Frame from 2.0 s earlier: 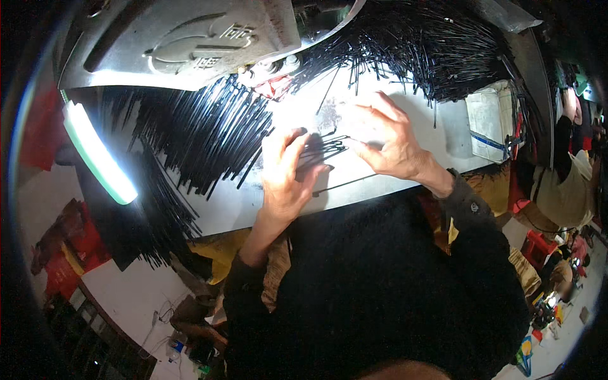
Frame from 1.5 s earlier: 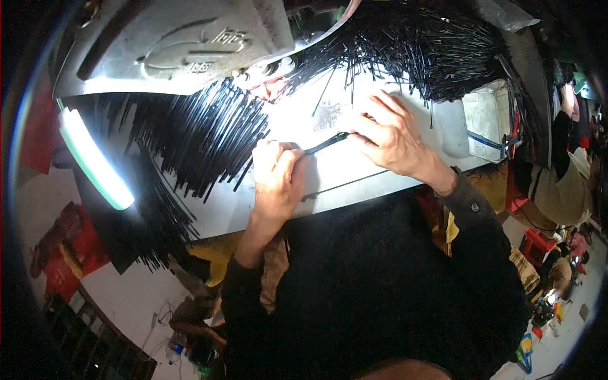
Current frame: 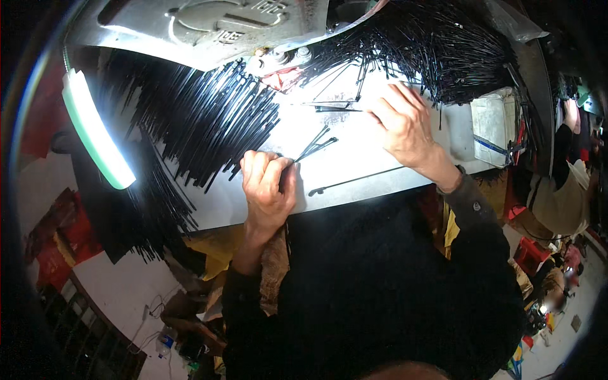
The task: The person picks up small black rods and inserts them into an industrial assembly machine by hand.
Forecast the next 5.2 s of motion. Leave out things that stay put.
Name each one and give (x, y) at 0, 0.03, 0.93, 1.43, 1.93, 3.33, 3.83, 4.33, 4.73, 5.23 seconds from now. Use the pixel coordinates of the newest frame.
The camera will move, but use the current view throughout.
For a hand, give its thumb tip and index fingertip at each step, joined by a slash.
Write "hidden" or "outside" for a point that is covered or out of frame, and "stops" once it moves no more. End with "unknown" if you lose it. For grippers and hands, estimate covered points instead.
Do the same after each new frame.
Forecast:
bunch of short thin black rods: (313, 148) (313, 148) (320, 144) (310, 144) (306, 147) (313, 131) (328, 116) stops
long thin black rod with hinge tip: (359, 178) (359, 178) (359, 178) (359, 178) (359, 178) (359, 178) (373, 191) (359, 157) stops
left hand: (292, 167)/(290, 161) (293, 167)/(289, 161) (294, 168)/(291, 161) (291, 169)/(287, 163) (291, 167)/(286, 164) (306, 163)/(321, 144) (305, 144)/(304, 139) (292, 173)/(288, 170) (296, 175)/(291, 174) (271, 180)/(264, 177)
right hand: (374, 116)/(372, 110) (368, 119)/(368, 113) (348, 124)/(356, 124) (339, 135)/(337, 125) (336, 136)/(334, 127) (344, 107)/(344, 102) (395, 174)/(392, 165) (385, 139)/(387, 137) (378, 98)/(362, 84) (386, 109)/(370, 82)

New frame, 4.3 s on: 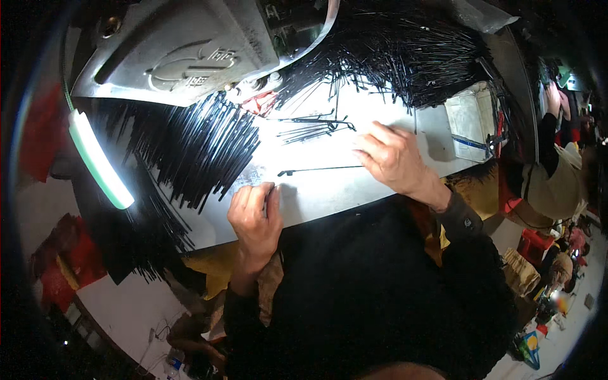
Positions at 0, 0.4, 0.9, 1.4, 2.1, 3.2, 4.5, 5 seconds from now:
short thin black wire: hidden hidden hidden hidden hidden (266, 100) (270, 82) (266, 82)
left hand: (276, 188)/(272, 186) (280, 190)/(275, 189) (258, 196)/(252, 193) (257, 192)/(252, 189) (251, 170)/(243, 170) (253, 109)/(251, 97) (252, 89)/(252, 90) (252, 93)/(250, 89)
right hand: (363, 149)/(364, 147) (353, 110)/(337, 98) (363, 120)/(344, 95) (355, 110)/(340, 95) (338, 115)/(329, 103) (278, 117)/(273, 111) (272, 95)/(268, 93) (271, 95)/(264, 94)

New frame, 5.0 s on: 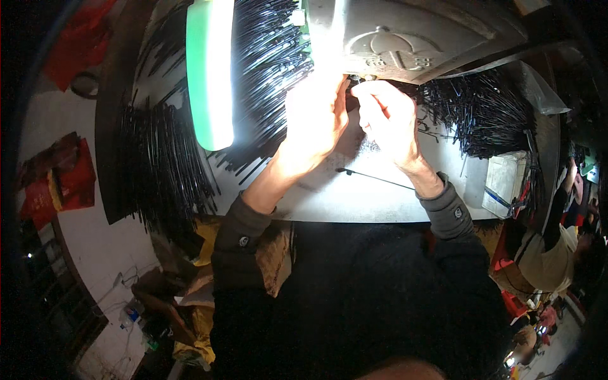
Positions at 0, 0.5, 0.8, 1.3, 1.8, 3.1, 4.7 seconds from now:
black channel rod: (350, 84) (358, 87) (346, 143) (383, 143) (382, 129) (378, 112) (389, 83)
black channel rod: hidden hidden hidden hidden (336, 93) (347, 83) (331, 80)
short thin black wire: (361, 82) hidden hidden hidden (364, 117) (364, 92) hidden
left hand: (344, 85)/(346, 82) (340, 112)/(353, 89) (321, 111)/(325, 96) (282, 92)/(283, 88) (332, 100)/(338, 81) (338, 92)/(343, 81) (310, 89)/(317, 83)
right hand: (362, 96)/(354, 92) (368, 93)/(357, 96) (351, 110)/(341, 116) (397, 149)/(398, 143) (367, 131)/(366, 129) (363, 110)/(359, 105) (425, 82)/(403, 79)

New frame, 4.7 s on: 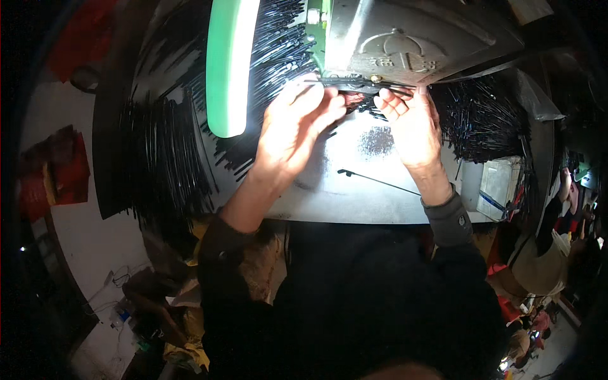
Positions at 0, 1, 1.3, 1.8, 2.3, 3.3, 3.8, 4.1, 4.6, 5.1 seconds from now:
long thin black rod with hinge tip: (389, 184) (389, 184) (389, 184) (389, 184) (388, 178) (386, 164) (389, 160) (380, 168) (369, 161) (368, 163)
black channel rod: (388, 86) (392, 84) (388, 82) (307, 157) (344, 171) (327, 169) (325, 164) (320, 165) (349, 160) (351, 161)
black channel rod: (333, 82) (325, 75) (323, 73) (274, 143) (333, 157) (320, 169) (318, 164) (311, 165) (341, 152) (342, 154)
left hand: (312, 89)/(319, 84) (311, 71)/(326, 74) (310, 66)/(319, 69) (233, 129)/(240, 121) (341, 110)/(344, 112) (349, 99)/(346, 86) (355, 91)/(354, 91) (351, 97)/(349, 84) (360, 84)/(350, 73) (361, 83)/(352, 79)
right hand: (423, 86)/(401, 83) (420, 83)/(398, 80) (416, 84)/(393, 77) (351, 172)/(353, 165) (365, 119)/(360, 111) (363, 96)/(356, 100) (369, 90)/(360, 97) (361, 100)/(355, 117) (358, 108)/(354, 132) (359, 109)/(357, 133)

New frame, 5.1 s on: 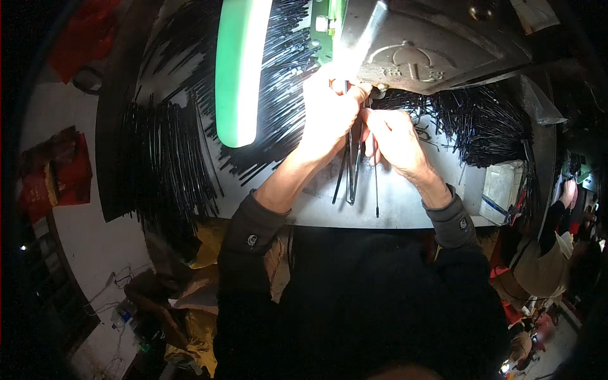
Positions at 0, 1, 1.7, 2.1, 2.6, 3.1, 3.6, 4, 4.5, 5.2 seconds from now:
black channel rod: hidden hidden (329, 156) (332, 164) (353, 110) (353, 104) (357, 92) (355, 89) (361, 91) (364, 186)
short thin black wire: hidden hidden (389, 133) (371, 159) (357, 136) (364, 115) (369, 92) (368, 86) hidden hidden
left hand: (368, 89)/(359, 85) (257, 141)/(248, 139) (323, 169)/(320, 161) (325, 171)/(320, 167) (340, 124)/(346, 106) (344, 118)/(352, 102) (347, 100)/(357, 90) (348, 93)/(353, 85) (353, 106)/(363, 92) (314, 92)/(332, 79)
right hand: (366, 115)/(363, 138) (403, 139)/(403, 134) (409, 145)/(404, 136) (379, 168)/(375, 160) (359, 146)/(357, 140) (365, 125)/(362, 119) (370, 108)/(365, 106) (367, 99)/(359, 97) (369, 98)/(361, 102) (374, 184)/(374, 182)

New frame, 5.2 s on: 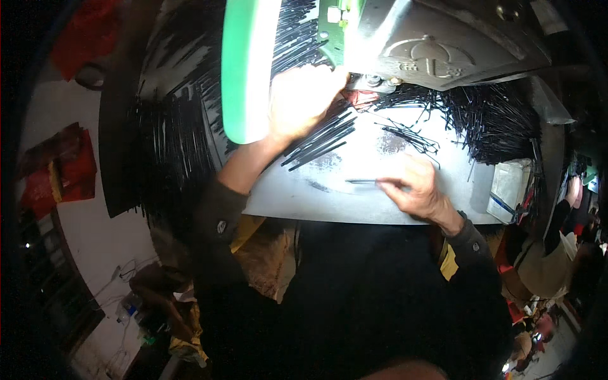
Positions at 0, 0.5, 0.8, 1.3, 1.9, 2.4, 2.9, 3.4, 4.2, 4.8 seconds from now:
black channel rod: (372, 180) (385, 130) (382, 122) (385, 121) (392, 113) (393, 112) (393, 111) (374, 120) (399, 86) (404, 80)
black channel rod: hidden (348, 94) (352, 96) (356, 92) (364, 81) (364, 79) (366, 77) (349, 106) (351, 88) (346, 71)
short thin black wire: hidden (373, 117) (369, 111) (371, 103) (380, 92) (381, 89) (380, 88) hidden hidden hidden
left hand: (323, 85)/(341, 72) (341, 106)/(347, 90) (348, 103)/(353, 87) (350, 103)/(355, 87) (355, 91)/(360, 76) (359, 88)/(360, 76) (355, 96)/(361, 78) (333, 127)/(336, 140) (308, 98)/(318, 93) (320, 71)/(329, 72)
right hand: (383, 179)/(383, 178) (370, 126)/(375, 129) (366, 121)/(369, 121) (370, 117)/(370, 118) (379, 109)/(374, 108) (380, 107)/(374, 105) (379, 106)/(375, 107) (384, 110)/(367, 105) (430, 86)/(411, 85) (430, 83)/(410, 78)

